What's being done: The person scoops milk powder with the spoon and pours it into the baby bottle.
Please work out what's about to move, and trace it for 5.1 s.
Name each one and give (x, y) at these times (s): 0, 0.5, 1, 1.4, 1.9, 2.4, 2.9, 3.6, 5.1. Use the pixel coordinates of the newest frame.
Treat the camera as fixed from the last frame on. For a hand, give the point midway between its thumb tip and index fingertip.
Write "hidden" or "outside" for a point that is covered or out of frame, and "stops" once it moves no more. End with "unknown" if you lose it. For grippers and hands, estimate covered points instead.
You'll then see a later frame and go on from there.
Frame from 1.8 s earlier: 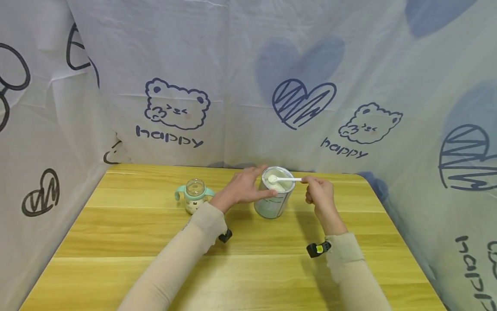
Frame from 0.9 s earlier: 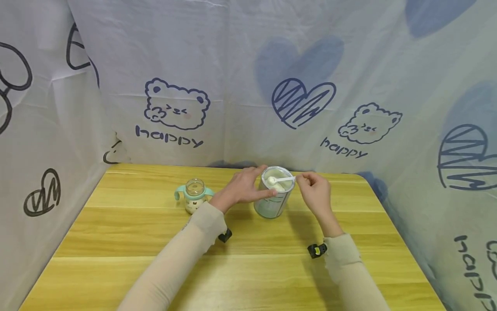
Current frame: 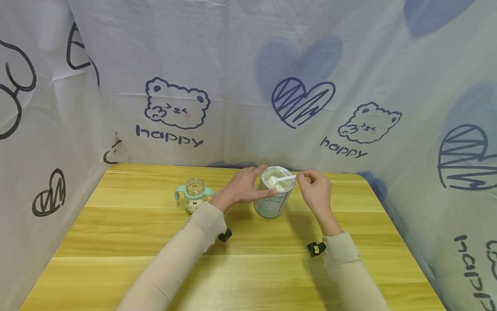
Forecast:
white plastic measuring spoon: (283, 179) (285, 175) (281, 170) (268, 169) (248, 166) (230, 167) (218, 173) (209, 176) (205, 181)
left hand: (269, 177) (269, 176) (262, 175) (248, 172) (227, 171) (206, 175) (194, 183) stops
right hand: (294, 175) (298, 175) (296, 171) (282, 168) (263, 165) (245, 164) (233, 169) (222, 172) (215, 181)

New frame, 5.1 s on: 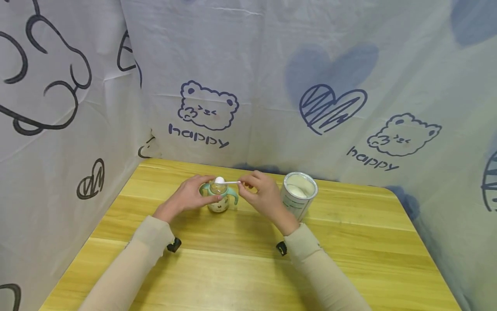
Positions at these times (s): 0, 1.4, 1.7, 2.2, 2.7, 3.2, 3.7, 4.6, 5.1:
white plastic measuring spoon: (229, 182) (230, 185) (234, 177) (226, 188) (227, 189) (229, 184) (232, 179) (251, 171) (273, 169)
left hand: (219, 186) (219, 185) (219, 185) (219, 185) (220, 185) (219, 185) (219, 185) (227, 181) (241, 176)
right hand: (238, 183) (238, 186) (244, 177) (235, 192) (236, 191) (239, 184) (247, 176) (267, 167) (289, 168)

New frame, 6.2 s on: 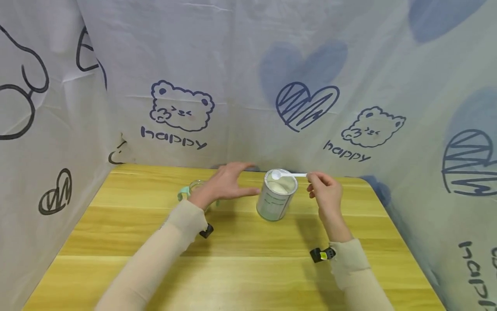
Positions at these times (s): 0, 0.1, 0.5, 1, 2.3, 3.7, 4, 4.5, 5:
white plastic measuring spoon: (290, 175) (292, 175) (295, 181) (299, 185) (286, 184) (281, 190) (286, 187) (286, 181) (282, 187)
left hand: (256, 176) (258, 177) (266, 180) (272, 183) stops
right hand: (303, 174) (304, 176) (308, 179) (310, 184) (291, 183) (283, 185) (289, 182) (294, 178) (284, 183)

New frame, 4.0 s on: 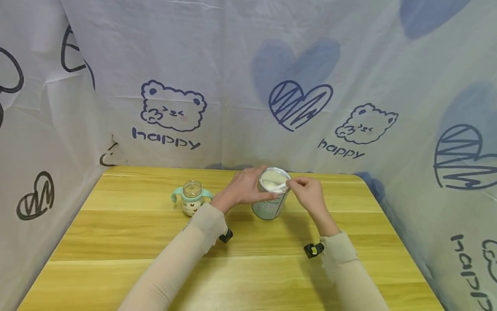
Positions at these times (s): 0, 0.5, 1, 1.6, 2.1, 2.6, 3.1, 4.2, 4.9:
white plastic measuring spoon: (280, 186) (280, 180) (276, 186) (277, 190) (279, 184) (279, 180) (281, 179) (281, 170) (254, 166)
left hand: (269, 179) (269, 179) (269, 179) (269, 179) (269, 179) (268, 179) (269, 179) (262, 175) (232, 172)
right hand: (284, 181) (288, 177) (278, 183) (280, 188) (286, 181) (291, 178) (293, 177) (295, 169) (268, 164)

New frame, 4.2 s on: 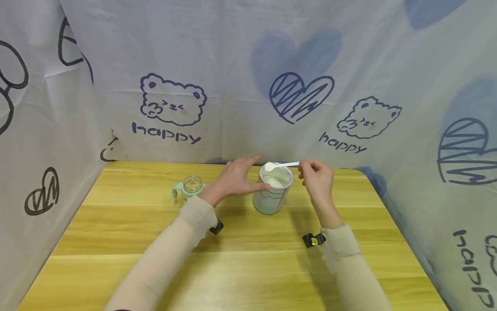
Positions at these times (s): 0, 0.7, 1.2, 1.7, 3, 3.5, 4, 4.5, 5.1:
white plastic measuring spoon: (282, 165) (255, 161) (236, 162) (220, 166) (204, 172) (203, 174) (201, 177) (199, 180) (199, 181)
left hand: (263, 170) (233, 167) (216, 171) (203, 179) (193, 184) stops
right hand: (297, 165) (269, 159) (251, 160) (235, 162) (217, 166) (213, 168) (210, 174) (207, 179) (207, 182)

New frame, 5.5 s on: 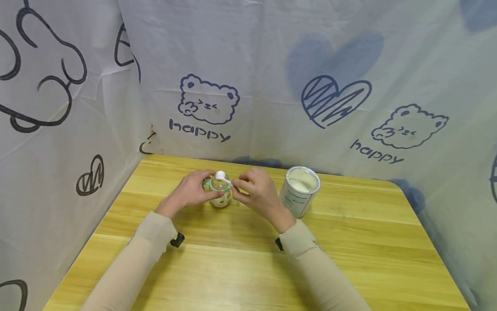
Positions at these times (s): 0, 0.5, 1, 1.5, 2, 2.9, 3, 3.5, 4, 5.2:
white plastic measuring spoon: (226, 180) (226, 180) (227, 179) (230, 177) (242, 168) (280, 157) (283, 158) (304, 160) (312, 170) (309, 183)
right hand: (233, 183) (233, 184) (235, 182) (240, 178) (254, 165) (294, 156) (298, 156) (317, 158) (325, 166) (313, 178)

